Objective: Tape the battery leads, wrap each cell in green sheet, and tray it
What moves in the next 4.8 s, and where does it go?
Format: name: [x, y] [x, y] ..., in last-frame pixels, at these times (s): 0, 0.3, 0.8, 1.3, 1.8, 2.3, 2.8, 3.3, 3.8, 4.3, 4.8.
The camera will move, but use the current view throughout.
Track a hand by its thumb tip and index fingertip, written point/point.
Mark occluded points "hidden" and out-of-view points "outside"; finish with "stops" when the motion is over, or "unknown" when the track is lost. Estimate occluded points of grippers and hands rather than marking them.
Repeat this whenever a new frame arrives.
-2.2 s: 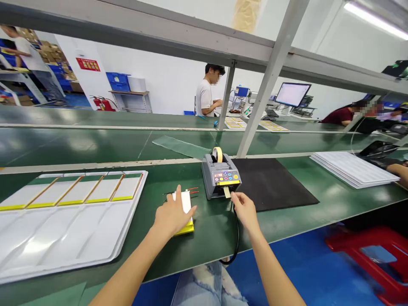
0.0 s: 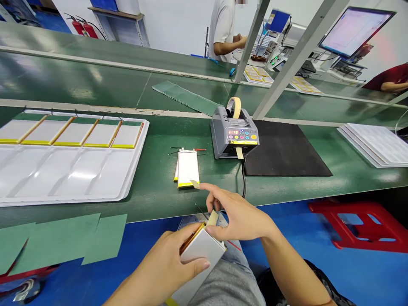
silver battery cell with yellow edges: [196, 265] [185, 264] [180, 270] [178, 265] [185, 243] [186, 243] [187, 249] [184, 242] [187, 242] [188, 244] [191, 243]
beige tape strip: [195, 184] [217, 184] [219, 238] [212, 227] [207, 221] [208, 225] [209, 231] hidden hidden hidden hidden
beige tape strip: [212, 219] [199, 213] [200, 220] [195, 214] [191, 216] [193, 226] [198, 237] [189, 225] [197, 236] stops
left hand: [208, 262]/[212, 240] [198, 253]/[201, 221] [199, 260]/[204, 227] [191, 249]/[194, 222] [192, 242]/[185, 223] [190, 248]/[181, 244] [193, 253]/[190, 237] [189, 243]/[183, 232] [192, 247]/[192, 231] [194, 249]/[195, 229] [193, 250]/[199, 235]
right hand: [210, 229]/[197, 187] [221, 216]/[218, 195] [217, 242]/[226, 236] [209, 238]/[207, 210] [207, 221]/[205, 217] [207, 229]/[208, 224] [207, 238]/[215, 239] [205, 224]/[201, 223] [198, 231]/[197, 230] [200, 229]/[202, 229] [199, 242]/[204, 230]

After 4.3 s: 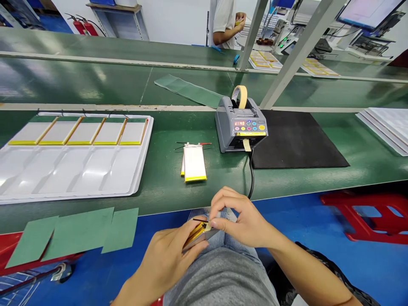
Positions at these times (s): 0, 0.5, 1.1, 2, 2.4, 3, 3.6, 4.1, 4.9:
silver battery cell with yellow edges: [198, 235] [200, 235] [162, 290] [104, 280] [99, 284] outside [167, 270] [170, 266] [2, 224]
green insulating sheet: [121, 229] [121, 229] [121, 229] [121, 229] [116, 237] [87, 278] [176, 265] [176, 237] [29, 183]
beige tape strip: [208, 226] [208, 227] [161, 243] hidden hidden hidden hidden hidden hidden
left hand: [203, 241]/[203, 222] [203, 242]/[208, 228] [170, 265]/[173, 252] [118, 256]/[121, 253] [112, 257]/[111, 262] [89, 303]/[99, 271] [172, 279]/[155, 219] [178, 243]/[187, 221] unknown
right hand: [208, 223]/[210, 222] [208, 235]/[212, 223] [196, 246]/[198, 250] [124, 257]/[134, 236] [119, 243]/[134, 238] [100, 285]/[117, 256] [165, 240]/[182, 241] [189, 224]/[175, 224] unknown

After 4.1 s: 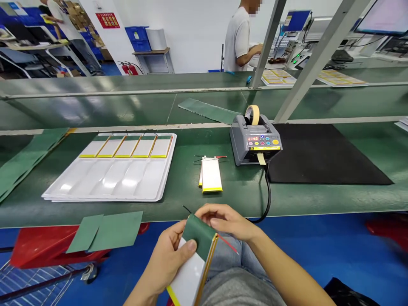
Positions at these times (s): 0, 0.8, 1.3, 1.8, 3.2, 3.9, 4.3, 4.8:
silver battery cell with yellow edges: [191, 265] [90, 212] [16, 172] [106, 169] stops
silver battery cell with yellow edges: [212, 174] [212, 174] [212, 174] [212, 174] [192, 219] [222, 272] [221, 272] [212, 266]
green insulating sheet: [199, 235] [95, 185] [69, 172] hidden hidden [107, 165] stops
beige tape strip: [261, 158] [261, 158] [261, 158] [261, 158] [295, 142] [214, 193] [214, 193] [229, 180]
beige tape strip: hidden hidden hidden hidden [261, 155] [238, 232] [238, 228] [224, 220]

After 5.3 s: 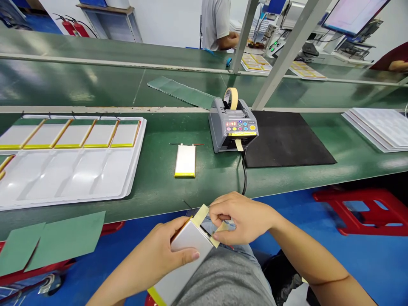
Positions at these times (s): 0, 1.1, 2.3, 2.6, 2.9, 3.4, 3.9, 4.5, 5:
silver battery cell with yellow edges: [182, 263] [187, 235] [185, 239] [184, 233] [185, 234] [186, 234] [189, 235] [146, 292] [82, 295]
beige tape strip: [219, 234] [205, 217] [203, 222] [202, 218] hidden hidden hidden [165, 244] hidden
beige tape strip: [201, 215] [192, 214] [192, 225] [190, 214] [193, 213] [194, 224] [196, 227] [143, 245] hidden
left hand: [198, 252]/[204, 228] [194, 234]/[185, 226] [192, 238]/[186, 235] [192, 232]/[185, 227] [194, 233]/[191, 225] [193, 237]/[193, 219] [195, 241]/[196, 226] [152, 266]/[155, 256] [84, 268]/[90, 263]
right hand: [217, 238]/[225, 226] [203, 217]/[204, 218] [201, 223]/[201, 218] [203, 218]/[198, 213] [195, 221]/[191, 220] [193, 226]/[195, 223] [193, 233]/[203, 231] [170, 225]/[164, 230] [86, 276]/[105, 253]

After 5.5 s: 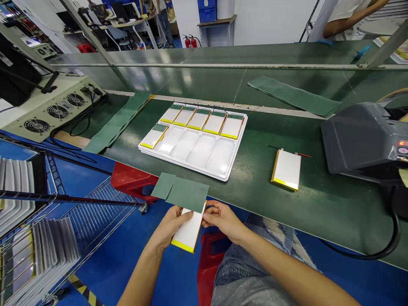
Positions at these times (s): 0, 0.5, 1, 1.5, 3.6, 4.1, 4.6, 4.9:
silver battery cell with yellow edges: [189, 226] [188, 225] [189, 225] [209, 252] [161, 133] [167, 139] [177, 137] [177, 137]
green insulating sheet: [194, 196] [194, 196] [195, 194] [218, 224] [166, 127] [170, 129] [178, 128] [178, 128]
left hand: [198, 211]/[194, 213] [194, 212]/[189, 214] [197, 203]/[190, 218] [210, 231]/[208, 210] [164, 125]/[160, 124] [170, 129]/[164, 125] [180, 139]/[171, 130] [185, 134]/[174, 123]
right hand: [201, 215]/[201, 206] [200, 210]/[200, 208] [197, 202]/[203, 212] [236, 224]/[233, 204] unknown

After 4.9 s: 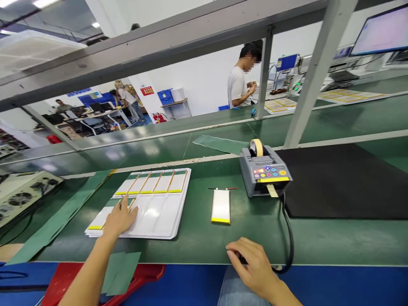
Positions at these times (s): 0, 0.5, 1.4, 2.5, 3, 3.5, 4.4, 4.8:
silver battery cell with yellow edges: [221, 207] [222, 201] [216, 257] outside outside [241, 301] [241, 299] outside
beige tape strip: [272, 190] [272, 190] [298, 176] [226, 228] [238, 212] [238, 220] [235, 218] [248, 230]
beige tape strip: hidden hidden [271, 187] [257, 269] [246, 261] [244, 272] [243, 273] [235, 269]
left hand: [137, 204]/[127, 198] [233, 207]/[220, 190] [222, 243]/[222, 247] outside/[252, 272] outside/[241, 265] outside/[234, 255] outside/[242, 271] outside/[238, 269]
right hand: [231, 251]/[227, 254] [275, 203]/[270, 205] [279, 189]/[295, 180] [254, 277]/[232, 234] [247, 273]/[238, 220] [243, 273]/[239, 229] [242, 273]/[236, 225] [252, 252]/[251, 237]

